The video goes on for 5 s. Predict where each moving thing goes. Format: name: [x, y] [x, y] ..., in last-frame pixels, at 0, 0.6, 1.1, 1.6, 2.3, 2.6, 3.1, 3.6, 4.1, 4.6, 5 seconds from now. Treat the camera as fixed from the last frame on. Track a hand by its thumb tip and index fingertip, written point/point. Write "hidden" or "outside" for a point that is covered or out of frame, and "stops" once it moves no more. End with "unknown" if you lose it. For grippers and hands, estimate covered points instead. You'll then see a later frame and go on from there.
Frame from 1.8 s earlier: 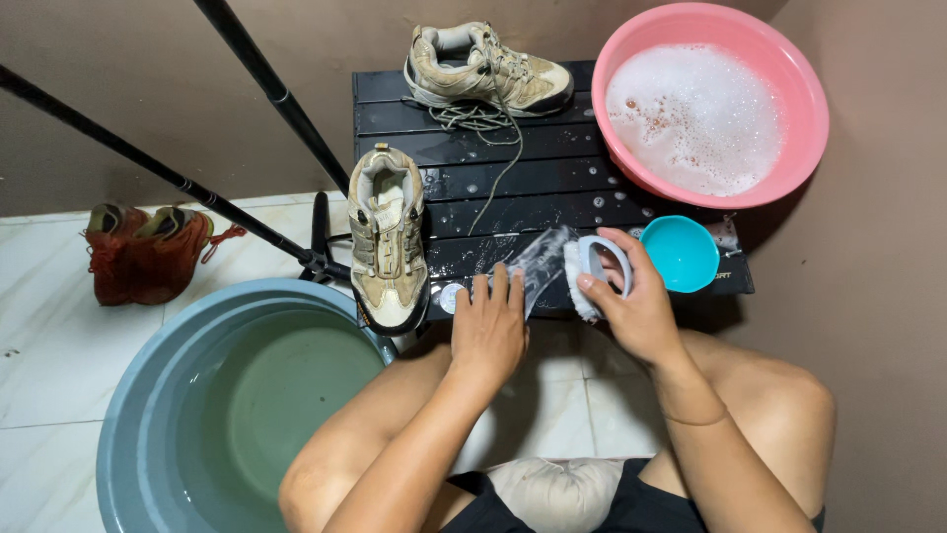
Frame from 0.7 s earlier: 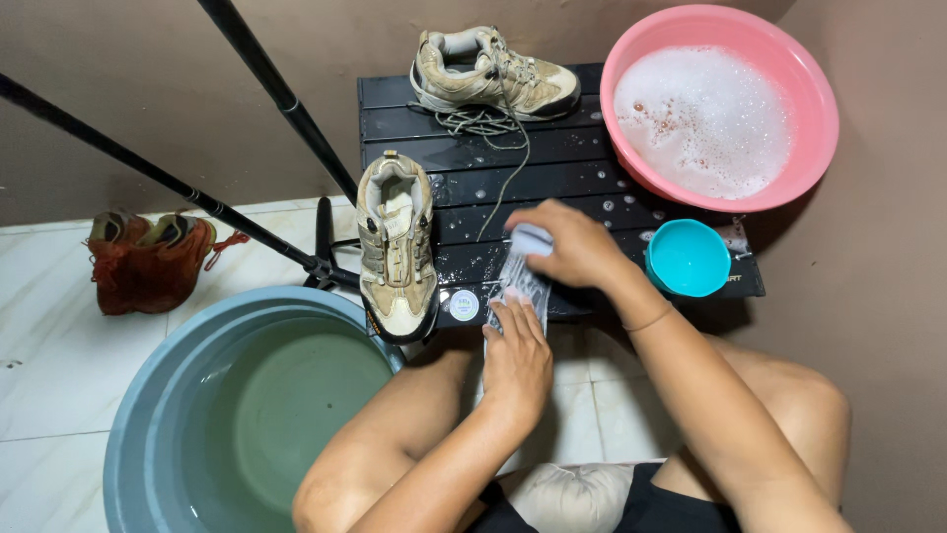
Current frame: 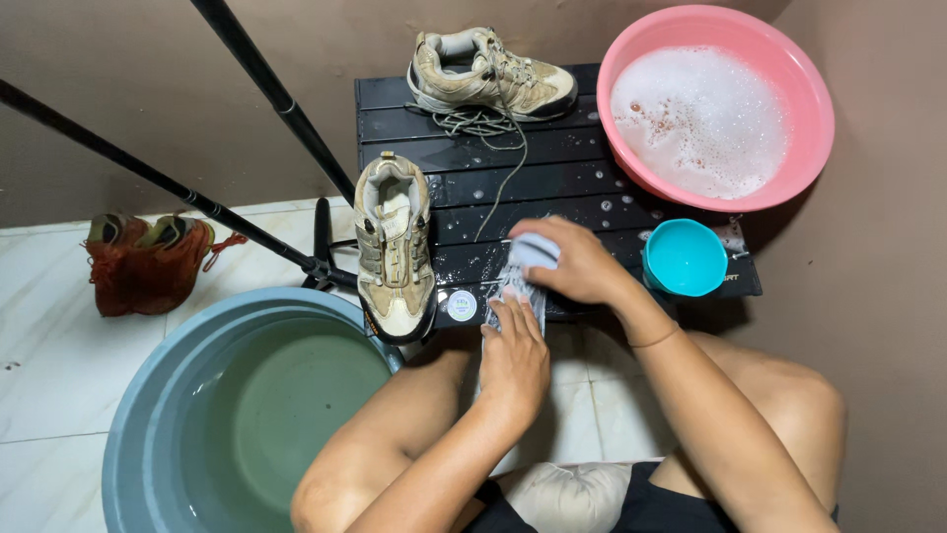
white scrub brush with handle: [536, 252] [576, 237] [572, 251] [560, 281] [689, 146] [574, 244] [563, 220] [537, 249] [513, 269] [520, 228] [521, 246]
dark shoe insole: [516, 295] [521, 287] [523, 286] [525, 280] [522, 262] [513, 256] [512, 270] [507, 274] stops
left hand: [530, 339]/[520, 305] [540, 364]/[521, 298] [529, 361]/[523, 297] [547, 378]/[524, 294] [485, 300]/[491, 251] [526, 324]/[521, 274] [523, 374]/[523, 304] stops
right hand: [525, 271]/[507, 229] [564, 253]/[569, 210] [560, 270]/[556, 226] [544, 304]/[535, 253] [669, 168]/[696, 121] [561, 266]/[571, 200] [554, 240]/[554, 193] [529, 267]/[511, 224] [506, 291]/[482, 254] [516, 250]/[501, 207] [520, 252]/[512, 202]

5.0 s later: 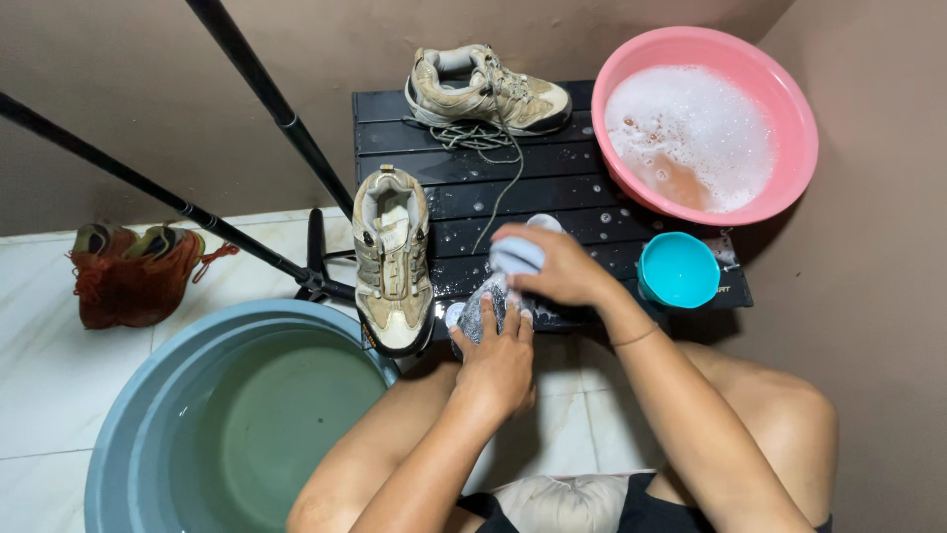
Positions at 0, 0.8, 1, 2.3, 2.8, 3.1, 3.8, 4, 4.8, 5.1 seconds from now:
white scrub brush with handle: [518, 256] [544, 228] [510, 281] [559, 235] [561, 236] [559, 228] [506, 291] [522, 244] [550, 253] [555, 240]
dark shoe insole: [502, 286] [512, 281] [509, 275] [534, 258] [535, 251] [537, 247] [540, 239] [537, 236] [535, 244] [534, 244]
left hand: [524, 391]/[523, 314] [523, 394]/[525, 314] [525, 398]/[525, 314] [533, 399]/[529, 314] [544, 394]/[531, 319] [542, 388]/[539, 315] [538, 401]/[537, 331] [541, 406]/[537, 331] [547, 405]/[526, 349] [547, 405]/[524, 350]
right hand: [517, 262]/[510, 213] [533, 250]/[528, 202] [503, 301]/[480, 256] [547, 253]/[549, 209] [548, 250]/[554, 211] [545, 243]/[548, 203] [497, 314]/[475, 276] [516, 265]/[503, 223] [531, 280]/[530, 233] [539, 256]/[545, 211]

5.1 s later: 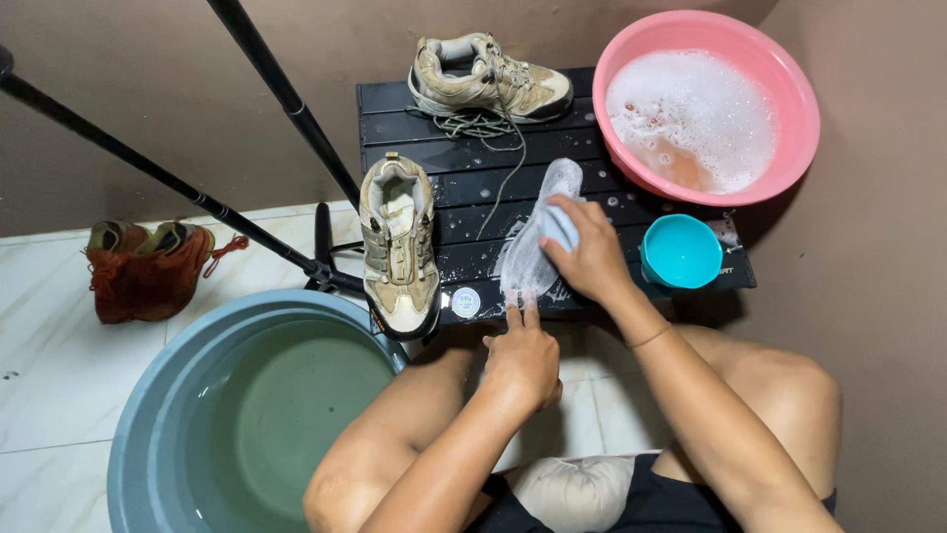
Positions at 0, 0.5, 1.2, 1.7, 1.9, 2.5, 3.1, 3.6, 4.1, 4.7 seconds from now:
white scrub brush with handle: [558, 228] [559, 228] [550, 233] [582, 247] [589, 250] [564, 242] [535, 236] [529, 223] [552, 219] [539, 265]
dark shoe insole: [537, 232] [536, 229] [523, 251] [523, 251] [531, 273] [518, 275] [515, 278] [518, 278] [523, 271] [521, 270]
left hand: [553, 390]/[529, 337] [551, 381]/[534, 331] [562, 348]/[575, 310] [543, 315]/[549, 282] [552, 321]/[560, 267] [546, 315]/[531, 276] [532, 322]/[528, 287] [544, 335]/[529, 287] [533, 322]/[531, 286] [541, 346]/[526, 286]
right hand: [542, 244]/[548, 199] [542, 247]/[544, 201] [533, 249]/[537, 205] [574, 252]/[596, 206] [581, 255]/[601, 213] [553, 253]/[556, 215] [526, 257]/[518, 210] [525, 247]/[512, 203] [540, 237]/[537, 193] [536, 275]/[523, 231]

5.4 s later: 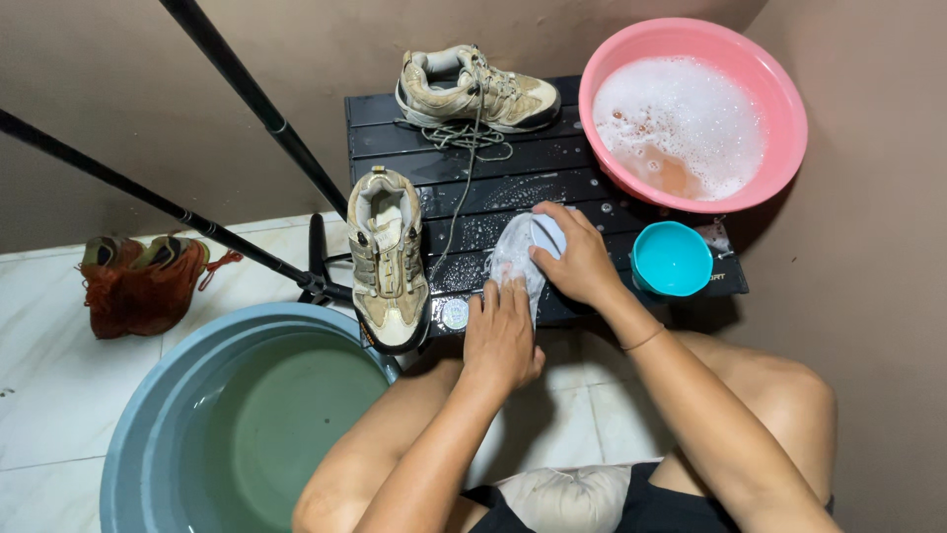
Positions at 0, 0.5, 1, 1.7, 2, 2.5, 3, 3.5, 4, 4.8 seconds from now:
white scrub brush with handle: [546, 235] [556, 242] [542, 231] [576, 243] [573, 236] [559, 230] stops
dark shoe insole: [513, 277] [513, 279] [506, 283] [516, 246] [479, 252] [486, 247] [502, 251] [483, 239] [464, 241] [458, 219]
loose grey shoelace: [465, 139] [465, 139] [465, 139] [465, 139] [465, 139] [465, 139] [465, 139] [465, 139] [461, 134] [510, 161]
left hand: [539, 351]/[517, 280] [538, 356]/[515, 283] [521, 339]/[518, 303] [487, 307]/[484, 258] [475, 294]/[466, 250] [495, 304]/[478, 256] [510, 306]/[494, 260] [526, 337]/[506, 282] [526, 349]/[505, 295] [517, 324]/[494, 271]
right hand: [532, 250]/[533, 208] [543, 260]/[539, 213] [532, 249]/[533, 205] [557, 245]/[589, 204] [553, 241]/[587, 196] [562, 273]/[581, 235] [643, 301]/[656, 282] [518, 270]/[509, 250] [478, 170]/[475, 146] [534, 180]/[531, 171]

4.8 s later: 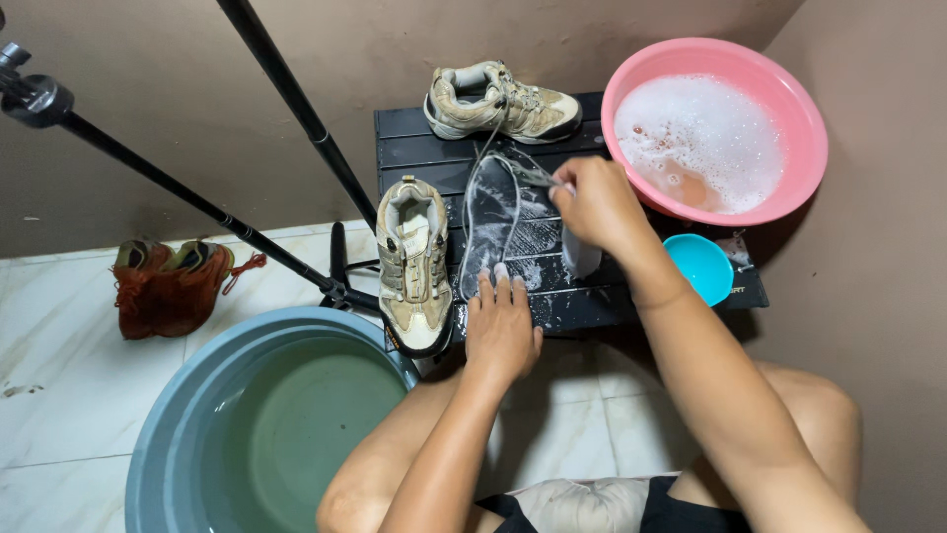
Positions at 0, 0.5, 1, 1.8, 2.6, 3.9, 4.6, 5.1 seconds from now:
dark shoe insole: [488, 227] [510, 214] stops
loose grey shoelace: [536, 173] [573, 304] [569, 296] [598, 291] [582, 184] [554, 269] [588, 211] [583, 219]
left hand: [538, 332]/[516, 279] [558, 335]/[572, 305] [552, 295]/[557, 269] [556, 298]/[563, 272] [516, 226]/[527, 209] [561, 283]/[548, 230] [483, 240]/[501, 246] [439, 239]/[455, 268]
right hand: [557, 191]/[554, 183] [558, 333]/[552, 322] [567, 319]/[564, 309] [599, 285]/[577, 299] [607, 158]/[593, 159] [550, 252]/[540, 245] [655, 174]/[653, 171] [693, 168]/[701, 151]

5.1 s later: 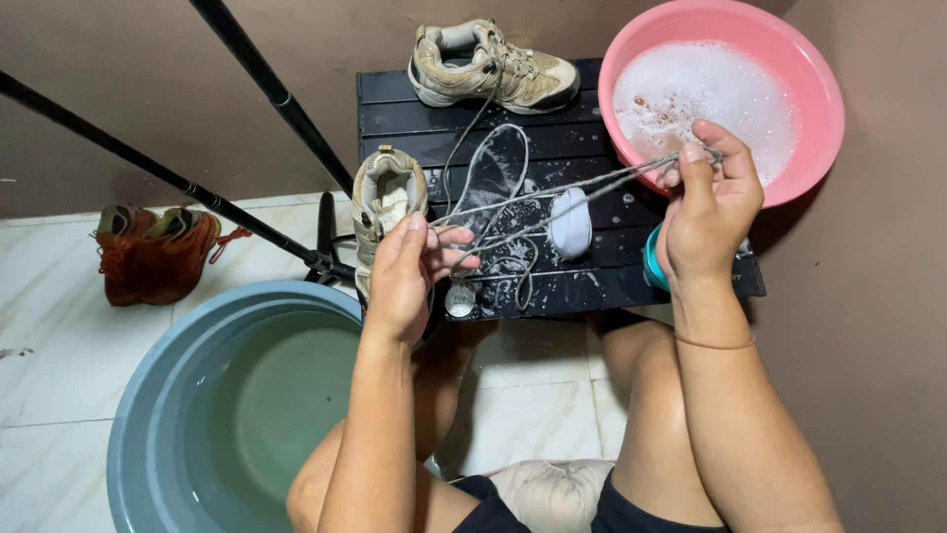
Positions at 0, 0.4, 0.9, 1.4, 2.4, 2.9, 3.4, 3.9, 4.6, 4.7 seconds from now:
loose grey shoelace: [562, 200] [532, 219] [514, 242] [505, 258] [548, 216] [522, 241] [517, 236] [552, 227] [517, 209] [518, 207]
left hand: [412, 216]/[429, 247] [441, 219]/[456, 239] [480, 241]/[489, 265] [475, 238]/[485, 260] [488, 253]/[506, 260] [506, 251]/[518, 255] [516, 269]/[520, 271] [528, 269]/[538, 274] [510, 251]/[522, 251] [509, 253]/[521, 255]
right hand: [689, 145]/[700, 126] [590, 194]/[628, 136] [533, 224]/[528, 210] [507, 269]/[495, 241] [619, 155]/[623, 146] [528, 228]/[540, 219] [500, 241]/[494, 249] [577, 169]/[567, 176] [509, 222]/[501, 237] [518, 222]/[516, 249]

